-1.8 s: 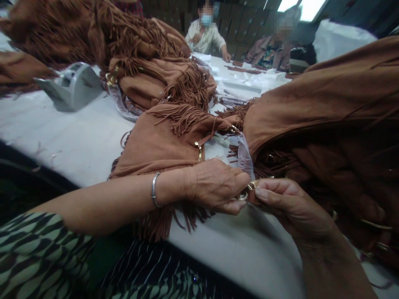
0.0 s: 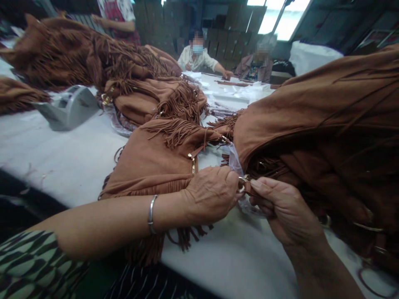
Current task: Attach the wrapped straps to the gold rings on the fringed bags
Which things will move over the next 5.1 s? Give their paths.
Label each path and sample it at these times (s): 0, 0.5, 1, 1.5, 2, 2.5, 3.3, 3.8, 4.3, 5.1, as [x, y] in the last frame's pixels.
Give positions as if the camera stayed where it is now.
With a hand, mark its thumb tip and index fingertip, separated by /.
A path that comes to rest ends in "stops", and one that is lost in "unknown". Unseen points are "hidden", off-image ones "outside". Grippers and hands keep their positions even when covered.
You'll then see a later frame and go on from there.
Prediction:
brown fringed suede bag: [157, 164] [156, 162] [159, 162] [157, 161] [157, 161] [154, 163] [152, 166] [143, 140] outside outside
plastic-wrapped strap: [235, 162] [235, 163] [237, 167] [231, 167] [235, 171] [249, 175] [274, 194] [315, 185] outside hidden
brown fringed suede bag: [309, 112] [309, 112] [309, 112] [309, 112] [309, 112] [309, 112] [309, 112] [309, 112] [309, 112] [342, 110]
left hand: [242, 191]/[232, 186] [244, 198]/[230, 190] [243, 208]/[232, 195] [245, 229]/[233, 204] [237, 229]/[233, 211] [245, 225]/[237, 209] [201, 236]/[206, 205] [190, 183]/[181, 170] outside [314, 98]/[299, 101]
right hand: [249, 180]/[251, 191] [249, 184]/[253, 197] [246, 190]/[254, 204] [246, 196]/[256, 210] [247, 211]/[253, 221] [266, 215]/[267, 223] [289, 168]/[287, 181] unknown

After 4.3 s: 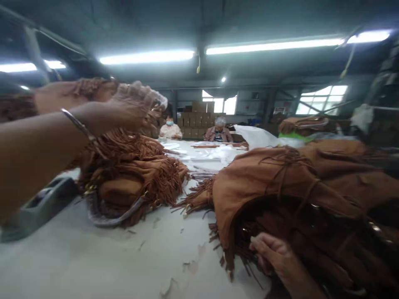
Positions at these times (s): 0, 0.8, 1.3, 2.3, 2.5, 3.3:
brown fringed suede bag: [78, 101] [90, 150] stops
brown fringed suede bag: [271, 179] [260, 181] [256, 181] [179, 252] outside outside
left hand: [167, 130]/[167, 107] [253, 167]/[247, 168] [242, 172]/[236, 169] [177, 172]/[175, 174] [148, 243]/[144, 250] [200, 201]/[195, 201]
right hand: [251, 234]/[255, 251] [246, 234]/[246, 228] [225, 257]/[232, 231] outside [289, 296]/[279, 294] [280, 295]/[277, 298]

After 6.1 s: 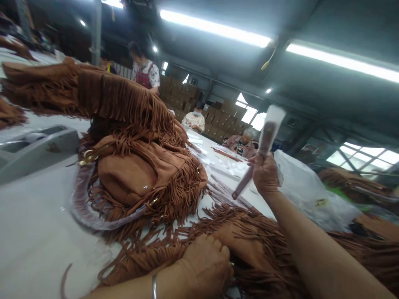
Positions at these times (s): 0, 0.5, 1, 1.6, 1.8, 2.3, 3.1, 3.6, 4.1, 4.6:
brown fringed suede bag: [175, 266] outside stops
plastic-wrapped strap: [259, 153] outside hidden hidden hidden hidden hidden hidden hidden outside
left hand: [232, 271]/[223, 264] outside unknown

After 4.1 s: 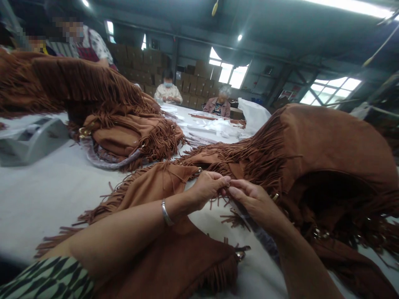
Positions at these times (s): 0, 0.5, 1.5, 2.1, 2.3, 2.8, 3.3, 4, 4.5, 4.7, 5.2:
brown fringed suede bag: [168, 253] [168, 253] [162, 229] [162, 241] [164, 237] [158, 230] [156, 235] [155, 234] [155, 235] [153, 238] [152, 238]
plastic-wrapped strap: [262, 237] [228, 197] [228, 206] [239, 225] [236, 222] [230, 215] [232, 218] [229, 217] [230, 217] [233, 219] [231, 226]
left hand: [232, 176]/[227, 187] [207, 152]/[200, 158] [204, 181]/[202, 179] [215, 194]/[210, 182] [219, 196]/[212, 181] [212, 192]/[215, 181] [213, 194]/[215, 186] [215, 195]/[214, 183] [215, 198]/[214, 191] [214, 203]/[215, 194] [212, 201]/[210, 189]
right hand: [228, 188]/[222, 186] [217, 183]/[216, 179] [216, 184]/[216, 191] [222, 179]/[220, 187] [220, 181]/[221, 188] [218, 182]/[220, 189] [224, 180]/[220, 191] [219, 184]/[219, 191] [219, 182]/[219, 195] [216, 186]/[218, 198] [217, 181]/[221, 192]

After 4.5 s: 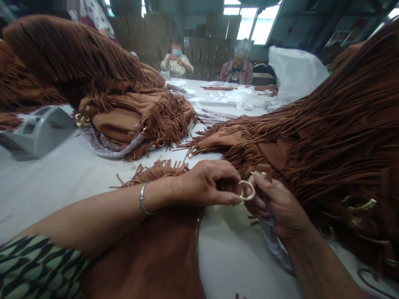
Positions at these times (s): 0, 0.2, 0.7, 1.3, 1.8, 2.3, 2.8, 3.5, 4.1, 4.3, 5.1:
brown fringed suede bag: [156, 253] [154, 255] [152, 257] [152, 254] [152, 253] [150, 262] [153, 257] [149, 269] [145, 279] [146, 276] [150, 261]
plastic-wrapped strap: [272, 237] [280, 242] [276, 252] [278, 251] [272, 252] [270, 251] [292, 245] [300, 244] [294, 256] [292, 258] [272, 248]
left hand: [244, 203]/[241, 190] [243, 210]/[244, 194] [238, 203]/[235, 185] [238, 198]/[239, 188] [238, 197]/[239, 189] [249, 201]/[237, 182] [245, 189]/[229, 185] [240, 199]/[235, 191] [241, 211]/[251, 178] [242, 212]/[251, 179] [236, 192]/[229, 187]
right hand: [249, 176]/[250, 194] [244, 184]/[248, 199] [247, 175]/[252, 190] [248, 177]/[249, 190] [245, 174]/[246, 189] [247, 172]/[243, 186] [254, 184]/[251, 199] [252, 198]/[251, 207] [242, 191]/[249, 201] [241, 190]/[248, 199] [245, 180]/[249, 197]

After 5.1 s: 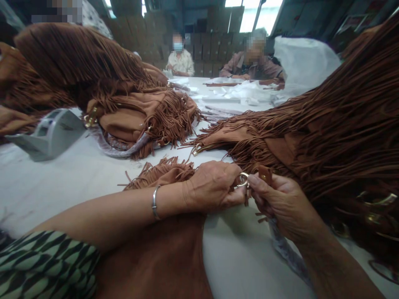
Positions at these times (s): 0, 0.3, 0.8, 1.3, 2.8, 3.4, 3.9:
brown fringed suede bag: [159, 256] [157, 253] [156, 255] [157, 257] [155, 268] stops
plastic-wrapped strap: [282, 245] [291, 231] [292, 235] [298, 252] [292, 257] [282, 236] [281, 233]
left hand: [243, 188]/[235, 183] [238, 181]/[235, 176] [236, 183]/[233, 177] [237, 186]/[232, 179] stops
right hand: [252, 176]/[256, 193] [249, 191]/[251, 203] [243, 195]/[246, 205] [239, 191]/[244, 203] [236, 194]/[241, 203] [241, 194]/[248, 206] [244, 190]/[246, 200]

